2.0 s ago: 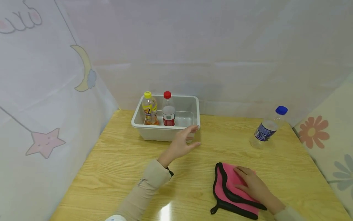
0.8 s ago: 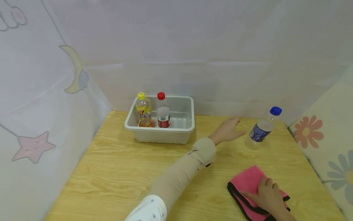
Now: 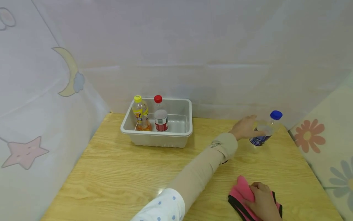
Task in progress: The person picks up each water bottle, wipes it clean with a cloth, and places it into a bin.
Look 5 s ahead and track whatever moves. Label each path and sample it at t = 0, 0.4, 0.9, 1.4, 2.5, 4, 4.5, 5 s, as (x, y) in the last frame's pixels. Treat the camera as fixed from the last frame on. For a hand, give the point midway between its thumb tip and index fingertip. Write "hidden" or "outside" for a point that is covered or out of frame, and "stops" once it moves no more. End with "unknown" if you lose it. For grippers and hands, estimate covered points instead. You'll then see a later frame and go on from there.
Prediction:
clear bottle with blue cap: (263, 133) (263, 132) (263, 132) (262, 133) (244, 143) (210, 162) (206, 164) (206, 163)
pink cloth with black trim: (251, 200) (249, 197) (253, 197) (256, 197) (257, 195) (238, 178) (231, 176) (225, 175)
left hand: (267, 125) (274, 123) (276, 124) (275, 125) (257, 133) (219, 155) (214, 155) (213, 154)
right hand: (249, 197) (252, 194) (257, 194) (261, 194) (266, 187) (245, 164) (233, 158) (228, 159)

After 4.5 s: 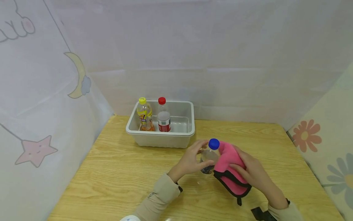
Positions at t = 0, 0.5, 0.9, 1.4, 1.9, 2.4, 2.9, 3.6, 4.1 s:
pink cloth with black trim: (233, 171) (228, 170) (221, 172) (221, 183) (222, 185) (227, 171) (225, 166) (218, 172) (218, 185)
right hand: (234, 156) (229, 156) (226, 160) (221, 167) (221, 168) (229, 159) (227, 153) (223, 158) (218, 167)

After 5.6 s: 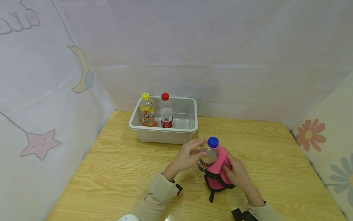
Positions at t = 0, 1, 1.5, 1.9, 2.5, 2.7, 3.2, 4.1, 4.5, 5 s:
pink cloth with black trim: (220, 171) (227, 170) (225, 161) (223, 164) (216, 178) (217, 179) (224, 159) (217, 180) (224, 173) (224, 160)
right hand: (225, 157) (231, 158) (228, 148) (226, 151) (219, 161) (218, 162) (227, 147) (217, 162) (226, 159) (226, 146)

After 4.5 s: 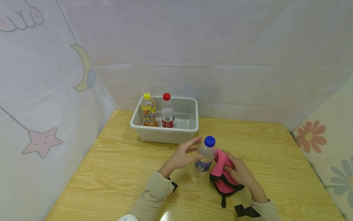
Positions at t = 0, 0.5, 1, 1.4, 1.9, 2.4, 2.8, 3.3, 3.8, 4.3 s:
clear bottle with blue cap: (205, 158) (205, 159) (205, 159) (205, 158) (201, 156) (194, 154) (189, 153) (182, 153) (175, 150) (170, 143)
pink cloth with black trim: (225, 173) (226, 159) (222, 166) (219, 177) (243, 181) (245, 187) stops
left hand: (205, 147) (209, 151) (210, 151) (209, 150) (204, 149) (196, 148) (190, 148) (183, 147) (176, 144) (169, 137)
right hand: (226, 159) (227, 147) (223, 152) (218, 160) (240, 165) (237, 177) (235, 175) (215, 143) (204, 129) (198, 128)

